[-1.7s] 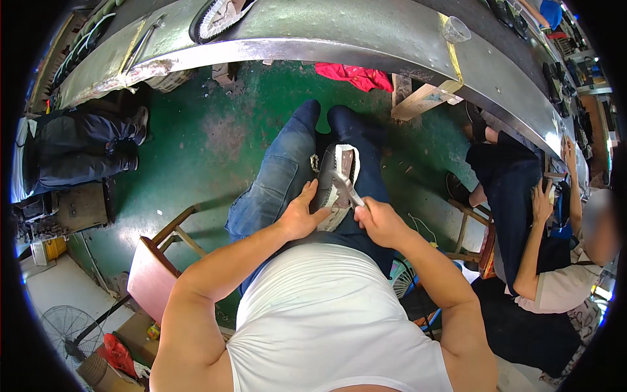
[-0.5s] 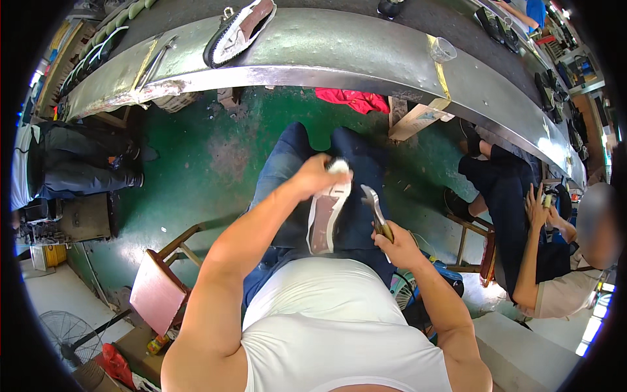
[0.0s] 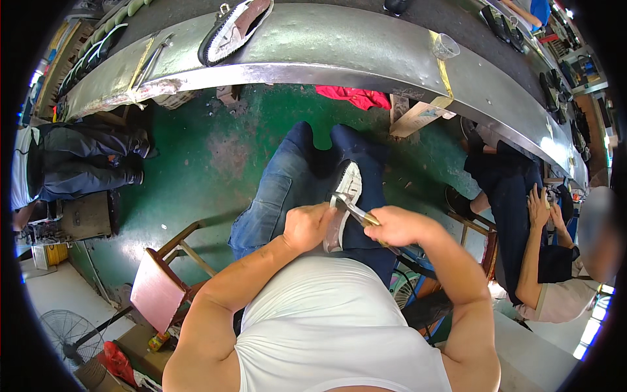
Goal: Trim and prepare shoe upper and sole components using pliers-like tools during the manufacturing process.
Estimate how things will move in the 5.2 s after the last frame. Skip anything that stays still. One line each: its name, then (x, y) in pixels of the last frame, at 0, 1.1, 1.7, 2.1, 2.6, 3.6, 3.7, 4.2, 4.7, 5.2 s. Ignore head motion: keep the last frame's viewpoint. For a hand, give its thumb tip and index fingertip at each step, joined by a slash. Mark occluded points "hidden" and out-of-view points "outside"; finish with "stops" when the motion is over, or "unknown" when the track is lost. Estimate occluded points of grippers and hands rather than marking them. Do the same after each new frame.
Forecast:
metal lasting pliers: (359, 213) (364, 203) (347, 201) (348, 225) (375, 215) (365, 202) (363, 203) (372, 198) (346, 204) (357, 199)
black and olive shoe on last: (342, 204) (334, 200) (337, 202) (337, 198) (332, 101) outside stops
black and olive shoe on last: (236, 29) (236, 29) (236, 29) (236, 29) (236, 29) (233, 28) (228, 28) (314, 201) (317, 207) (319, 203)
left hand: (328, 207)/(327, 208) (331, 198)/(331, 175) (335, 209)/(314, 181) (333, 232)/(319, 191) (300, 119)/(304, 96) (256, 5)/(251, 3) outside (314, 169)/(313, 152) (320, 191)/(318, 153) (318, 173)/(322, 156)
right hand: (366, 229)/(369, 226) (365, 211)/(361, 220) (353, 214)/(363, 215) (354, 233)/(363, 232) (381, 222)/(370, 230) (373, 208)/(361, 221) (372, 209)/(360, 222) (369, 223)/(368, 221) (344, 223)/(344, 219) (358, 219)/(352, 216)

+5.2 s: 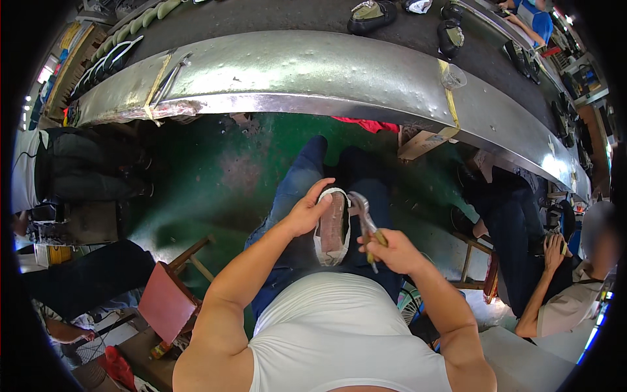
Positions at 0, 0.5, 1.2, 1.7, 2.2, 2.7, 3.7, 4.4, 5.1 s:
metal lasting pliers: (367, 223) (350, 216) (384, 224) (348, 201) (344, 195) (349, 171) (376, 219) (364, 249) (360, 239)
black and olive shoe on last: (332, 227) (330, 227) (322, 222) (322, 235) (320, 233) (327, 203) (345, 228) (360, 229) (354, 225)
left hand: (331, 199)/(335, 182) (328, 197)/(332, 181) (327, 248)/(314, 190) (328, 259)/(307, 206) (331, 248)/(306, 196) (321, 230)/(312, 185) (328, 240)/(341, 223) (346, 257)/(341, 224) (343, 257)/(336, 221)
right hand: (368, 243)/(363, 239) (349, 231)/(352, 228) (366, 248)/(368, 233) (331, 223)/(329, 206) (326, 215)/(329, 203) (330, 220)/(348, 174) (365, 239)/(372, 227) (379, 258)/(379, 251) (378, 254)/(379, 245)

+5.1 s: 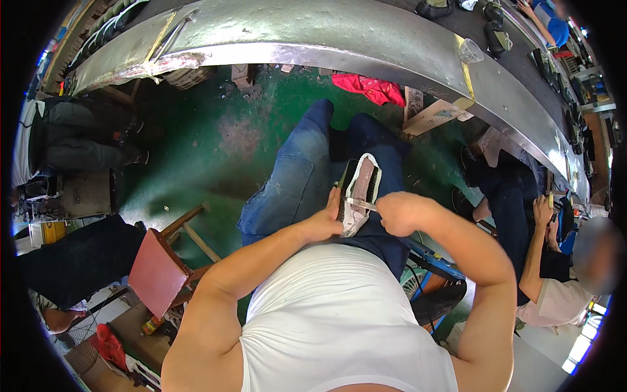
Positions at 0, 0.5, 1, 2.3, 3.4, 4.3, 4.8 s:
metal lasting pliers: (367, 206) (354, 208) (374, 182) (394, 211) (396, 213) (379, 198) (370, 200)
black and olive shoe on last: (359, 193) (349, 182) (355, 186) (361, 177) (354, 198) stops
left hand: (347, 225)/(341, 186) (324, 179)/(333, 184) (349, 191)/(348, 170) (343, 207)/(352, 168) (354, 198)/(349, 172) (345, 174)/(351, 177) (353, 177)/(349, 174)
right hand: (385, 223)/(387, 213) (361, 224)/(367, 216) (382, 199)/(386, 195) (396, 213)/(386, 223) (391, 235)/(389, 229) (388, 215)/(394, 213) (368, 216)/(371, 222)

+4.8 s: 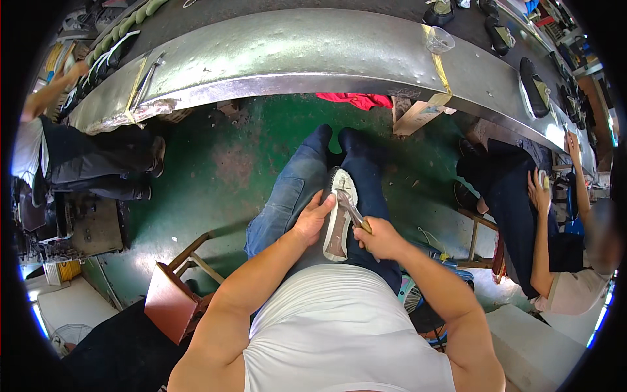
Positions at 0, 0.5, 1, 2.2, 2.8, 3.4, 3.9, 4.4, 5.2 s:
metal lasting pliers: (356, 215) (380, 206) (367, 193) (370, 243) (375, 227) (490, 106) (485, 59) stops
black and olive shoe on last: (339, 215) (339, 215) (340, 215) (345, 214) (341, 212) (302, 106) outside outside outside
left hand: (334, 194)/(334, 189) (343, 193)/(332, 192) (348, 199)/(335, 196) (341, 230)/(318, 196) (342, 227)/(314, 196) (288, 91)/(305, 90) outside outside outside
right hand: (355, 231)/(360, 236) (382, 216)/(379, 227) (368, 210)/(379, 217) (376, 249)/(382, 261) (378, 239)/(381, 247) (477, 124)/(484, 118) (483, 78)/(494, 76) (485, 86)/(497, 82) (479, 80)/(491, 76)

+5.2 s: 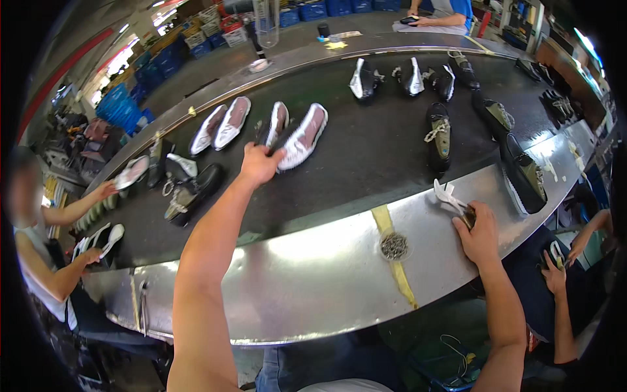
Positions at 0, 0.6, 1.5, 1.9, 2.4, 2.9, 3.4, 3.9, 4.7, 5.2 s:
metal lasting pliers: (458, 205) (455, 208) outside outside (344, 391) outside outside stops
black and olive shoe on last: (303, 137) (228, 305) outside outside outside outside outside outside outside outside
black and olive shoe on last: (274, 126) (184, 285) (190, 287) stops
left hand: (282, 152)/(266, 154) (222, 327)/(196, 302) (324, 389)/(321, 364) (325, 390)/(323, 366) (319, 376)/(318, 355) (323, 376)/(322, 358) outside outside (325, 379)/(339, 372) outside/(330, 366)
right hand: (458, 221)/(470, 205) (454, 217)/(466, 202) outside outside (350, 391)/(355, 388) outside (360, 380)/(343, 388) (364, 388)/outside outside outside/(353, 375)

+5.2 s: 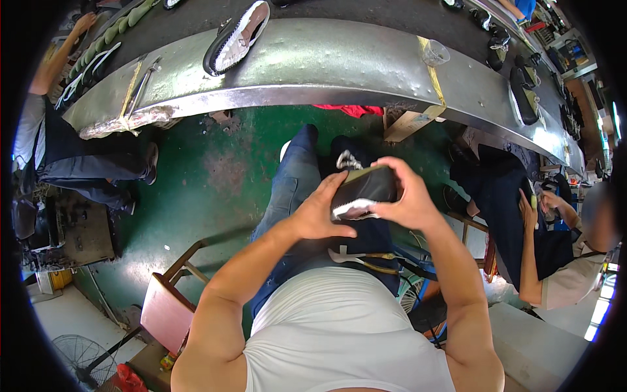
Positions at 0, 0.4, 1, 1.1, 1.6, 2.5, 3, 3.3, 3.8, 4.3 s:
metal lasting pliers: (361, 259) (361, 259) (367, 263) (384, 263) (357, 239) (359, 220) (353, 200) (355, 227) (388, 228) (384, 231)
black and olive shoe on last: (363, 192) (342, 212) (348, 213) (344, 213) (346, 215) (341, 212) (340, 213) (338, 216) (343, 194) (338, 219)
left hand: (351, 214)/(341, 168) (327, 202)/(329, 205) (341, 240)/(329, 207) (340, 240)/(323, 207) (340, 246)/(323, 213) (332, 222)/(331, 201) (337, 233)/(334, 207) (333, 237)/(317, 212) (320, 219)/(332, 174) (347, 219)/(338, 190)
right hand: (372, 206)/(378, 163) (349, 217)/(353, 205) (385, 273)/(381, 253) (400, 270)/(395, 257) (379, 240)/(374, 226) (372, 231)/(376, 224) (360, 210)/(370, 212) (361, 235)/(369, 237) (386, 232)/(379, 242) (382, 252)/(381, 248)

